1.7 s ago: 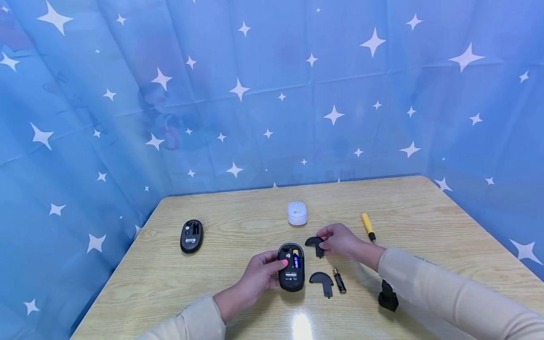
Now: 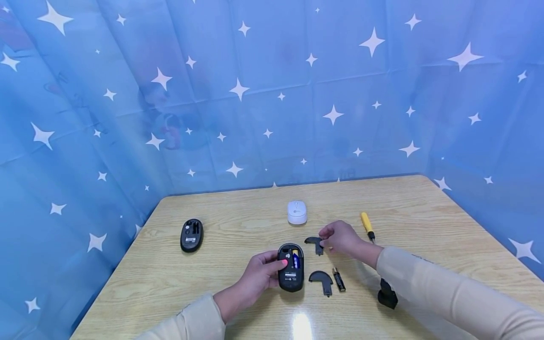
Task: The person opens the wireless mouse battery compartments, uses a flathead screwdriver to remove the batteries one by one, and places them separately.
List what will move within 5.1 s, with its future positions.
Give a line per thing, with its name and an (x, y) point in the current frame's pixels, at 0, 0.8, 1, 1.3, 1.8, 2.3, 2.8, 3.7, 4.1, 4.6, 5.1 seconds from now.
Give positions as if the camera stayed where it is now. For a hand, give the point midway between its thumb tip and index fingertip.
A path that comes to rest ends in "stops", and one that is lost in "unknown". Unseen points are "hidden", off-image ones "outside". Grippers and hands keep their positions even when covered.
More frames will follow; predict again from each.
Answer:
yellow-handled screwdriver: (370, 230) (370, 230) (370, 230) (370, 230) (370, 230) (370, 230) (369, 231) (367, 232) (360, 227) (346, 219) (327, 216)
right hand: (328, 241) (337, 220) (345, 213) (358, 208) (373, 210) (374, 215) (371, 217) (369, 219) (362, 210) (351, 201) (336, 195)

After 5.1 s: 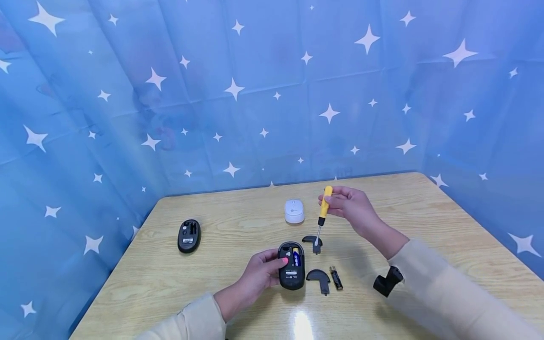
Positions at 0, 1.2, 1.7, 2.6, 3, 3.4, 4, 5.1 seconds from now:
yellow-handled screwdriver: (323, 215) (299, 233) (297, 235) (305, 222) (305, 226) (305, 227) (305, 229) (297, 233)
right hand: (333, 194) (305, 224) (300, 227) (312, 206) (313, 211) (313, 214) (314, 214) (301, 221)

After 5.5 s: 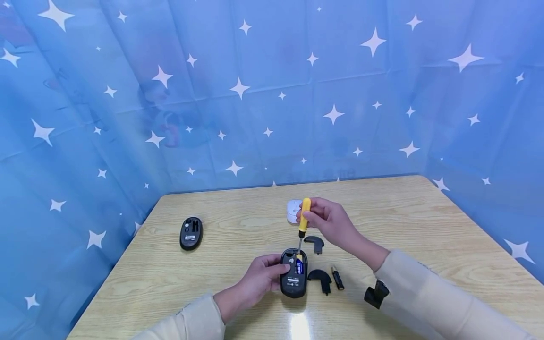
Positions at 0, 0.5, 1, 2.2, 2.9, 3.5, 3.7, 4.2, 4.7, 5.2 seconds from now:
yellow-handled screwdriver: (303, 229) (310, 225) (309, 224) (340, 201) (359, 211) (361, 228) (361, 230) stops
right hand: (308, 212) (320, 210) (321, 209) (352, 183) (366, 195) (365, 213) (366, 216) (364, 220) stops

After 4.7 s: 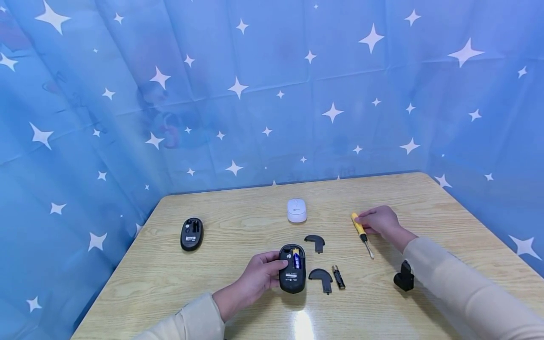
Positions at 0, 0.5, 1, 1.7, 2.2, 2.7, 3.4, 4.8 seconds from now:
blue and gold battery: (297, 259) (297, 259) (297, 259) (297, 259) (297, 259) (302, 264) (303, 266) (317, 223)
right hand: (365, 220) (365, 220) (362, 214) (326, 227) (310, 249) (307, 259) (308, 261) (321, 213)

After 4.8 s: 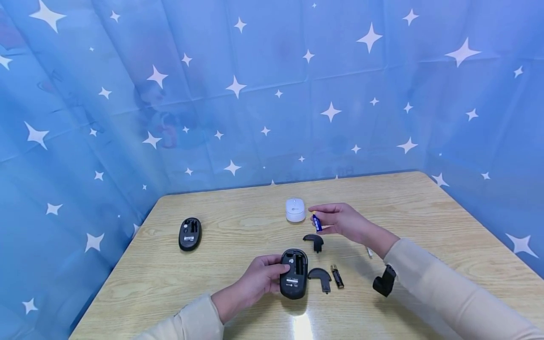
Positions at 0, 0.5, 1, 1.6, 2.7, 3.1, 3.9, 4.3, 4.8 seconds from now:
blue and gold battery: (316, 222) (325, 222) (329, 229) (328, 233) stops
right hand: (320, 212) (330, 215) (335, 224) (334, 227) stops

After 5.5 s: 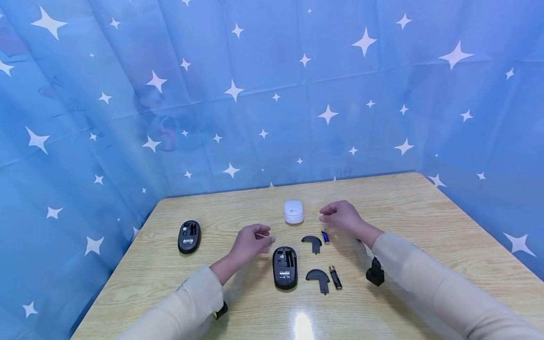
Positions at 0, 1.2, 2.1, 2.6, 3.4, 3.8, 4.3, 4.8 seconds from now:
left hand: (279, 235) (297, 218) (297, 217) (297, 217) (296, 214) (294, 211) stops
right hand: (327, 216) (306, 209) (305, 209) (304, 208) (304, 207) (303, 205) (303, 205) (303, 209)

